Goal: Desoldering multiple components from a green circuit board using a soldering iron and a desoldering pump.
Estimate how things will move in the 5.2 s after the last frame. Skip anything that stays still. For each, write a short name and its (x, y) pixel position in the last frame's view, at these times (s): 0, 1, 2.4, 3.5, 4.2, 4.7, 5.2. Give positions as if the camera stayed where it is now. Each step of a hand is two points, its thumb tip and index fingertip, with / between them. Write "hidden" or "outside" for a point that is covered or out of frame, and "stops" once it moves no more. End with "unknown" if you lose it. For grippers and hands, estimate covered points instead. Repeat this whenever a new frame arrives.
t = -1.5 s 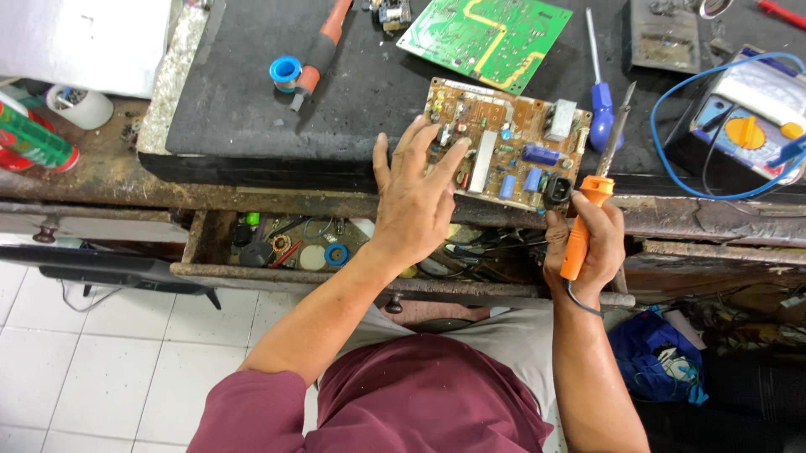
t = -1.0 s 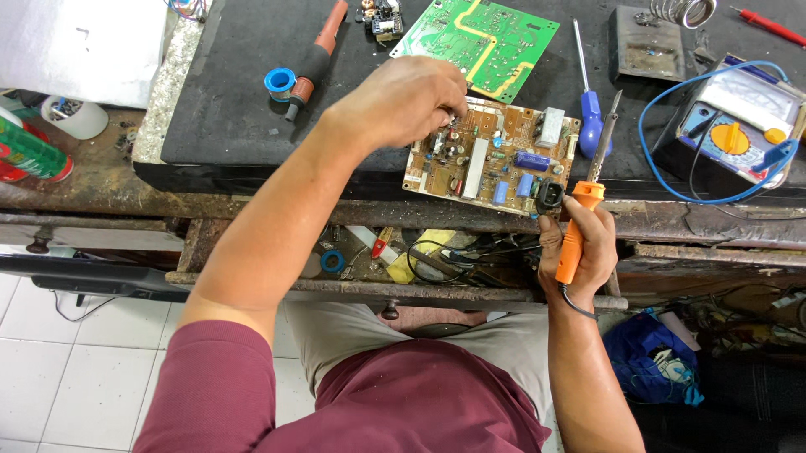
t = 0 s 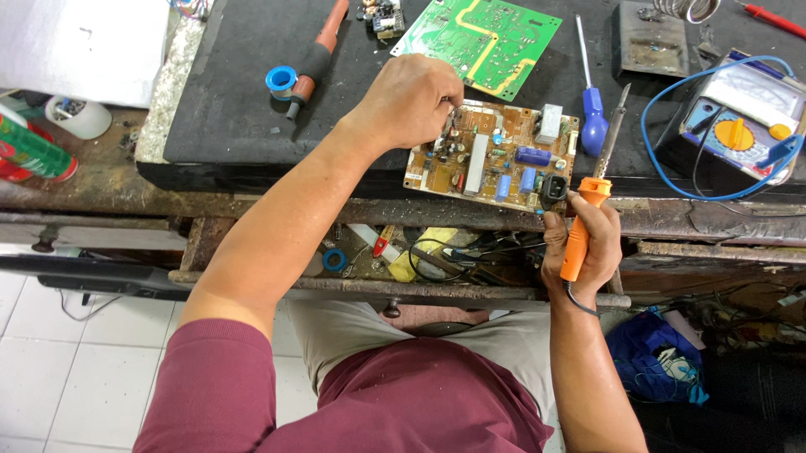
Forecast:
left hand: (452, 98)/(460, 104) (428, 154)/(422, 148) (423, 119)/(424, 100) (486, 150)/(474, 146) (482, 166)/(489, 155) (469, 158)/(458, 119) (456, 198)/(418, 119)

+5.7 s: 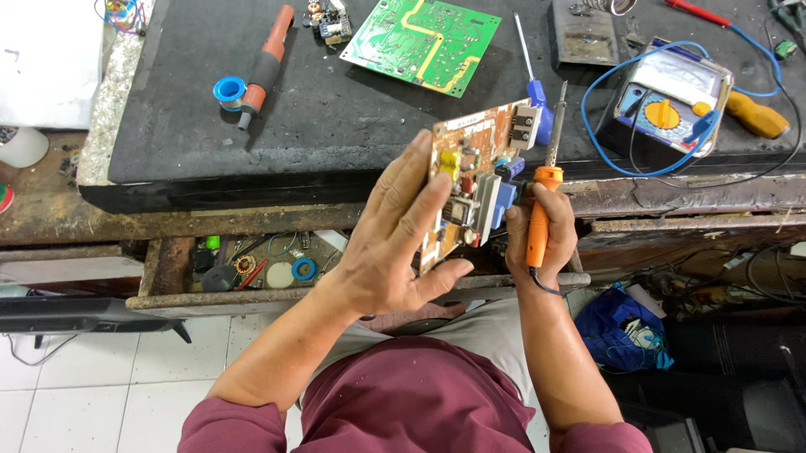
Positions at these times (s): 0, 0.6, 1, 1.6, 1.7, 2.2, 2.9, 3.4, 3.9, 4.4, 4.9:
brown circuit board with blue capacitors: (476, 182) (488, 185) (456, 157) (456, 155) (457, 154) (453, 156) (457, 156) stops
left hand: (469, 262)/(444, 181) (481, 277)/(464, 201) (403, 192)/(362, 119) (414, 182)/(370, 112) (412, 180)/(370, 109) (415, 204)/(377, 109) (415, 211)/(376, 118) (410, 199)/(381, 114) (463, 160)/(472, 143) (460, 156)/(465, 156) (459, 159)/(462, 162)

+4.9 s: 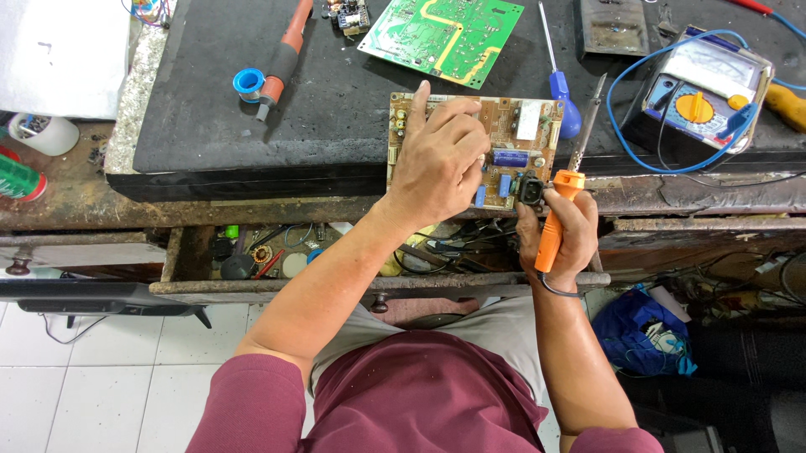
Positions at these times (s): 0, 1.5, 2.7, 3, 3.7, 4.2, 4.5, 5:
left hand: (476, 153)/(479, 157) (426, 156)/(433, 146) (478, 140)/(484, 140) (477, 133)/(489, 146) (471, 144)/(481, 127) (477, 144)/(491, 139) (478, 145)/(492, 139) (523, 145)/(541, 114)

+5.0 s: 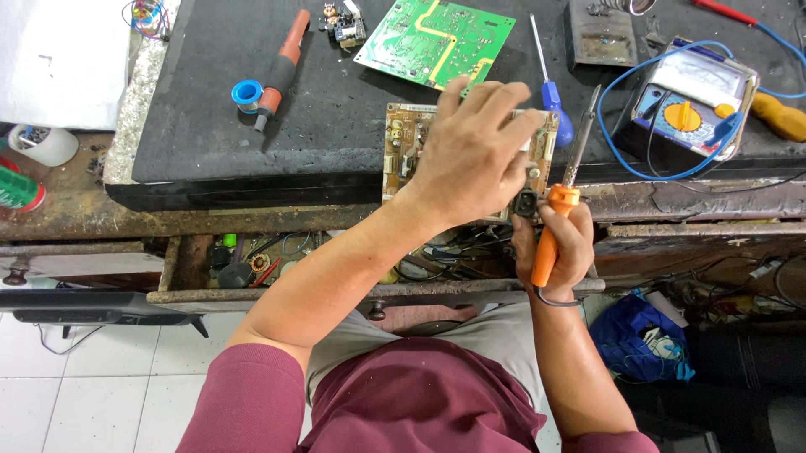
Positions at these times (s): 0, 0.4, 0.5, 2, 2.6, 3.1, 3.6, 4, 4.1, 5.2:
orange soldering iron: (562, 201) (564, 209) (564, 209) (562, 197) (597, 162) (580, 96) (566, 90) (584, 88) (589, 90) (587, 118)
left hand: (515, 151)/(532, 121) (529, 149)/(540, 134) (530, 151)/(538, 135) (525, 115)/(530, 103) (428, 125)/(410, 101) (428, 124)/(408, 102) (429, 124)/(409, 102) (428, 124)/(408, 103) (429, 125)/(409, 102) (432, 135)/(411, 101)
right hand: (519, 219)/(544, 209) (514, 224)/(544, 220) (513, 223)/(544, 217) (518, 219)/(548, 208) (558, 189)/(579, 171) (564, 131)/(556, 98) (544, 137)/(542, 96) (540, 137)/(557, 96) (541, 138)/(564, 95) (545, 147)/(560, 132)

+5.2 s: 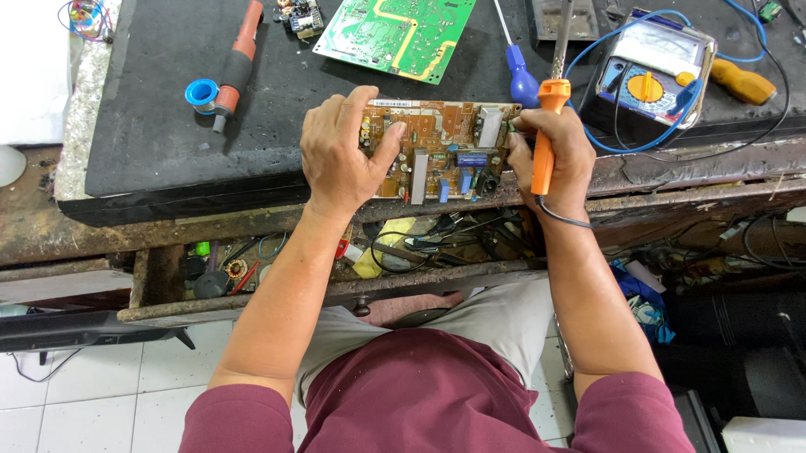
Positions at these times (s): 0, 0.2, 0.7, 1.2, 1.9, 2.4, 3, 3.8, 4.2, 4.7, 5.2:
orange soldering iron: (553, 98) (549, 94) (536, 81) (535, 94) (528, 111) stops
left hand: (399, 125)/(374, 91) (398, 122)/(373, 91) (397, 118)/(374, 92) (396, 119)/(372, 95) (392, 187)/(379, 82) (398, 177)/(384, 87) (394, 163)/(378, 90) (410, 163)/(382, 87) (409, 164)/(383, 86) (355, 157)/(351, 89) (374, 172)/(354, 88)
right hand: (514, 130)/(527, 113) (515, 127)/(523, 107) (504, 126)/(512, 95) (486, 141)/(508, 106) (478, 159)/(509, 125) stops

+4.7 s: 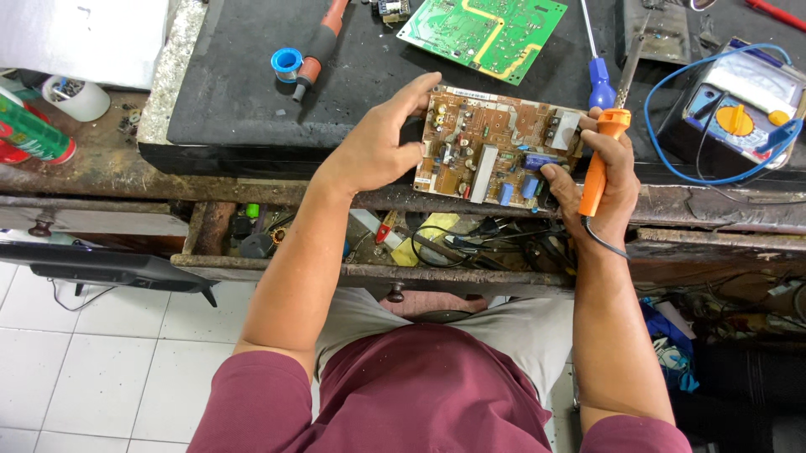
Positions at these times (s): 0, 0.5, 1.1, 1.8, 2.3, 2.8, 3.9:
brown circuit board with blue capacitors: (500, 148) (501, 146) (502, 146) (502, 149) (566, 155) (682, 83) (524, 62)
orange soldering iron: (612, 126) (613, 124) (614, 124) (641, 117) (700, 120) outside outside
green circuit board: (482, 30) (482, 30) (482, 30) (482, 30) (482, 30) outside (464, 11)
left hand: (425, 141)/(435, 74) (438, 160)/(437, 74) (431, 169)/(436, 71) (428, 150)/(432, 77) (444, 117)/(478, 61) outside (393, 48)/(401, 65)
right hand: (547, 165)/(586, 138) (547, 164)/(586, 138) (548, 164)/(588, 137) (568, 155)/(613, 115) (630, 190)/(709, 140) (738, 133)/outside (607, 35)/outside

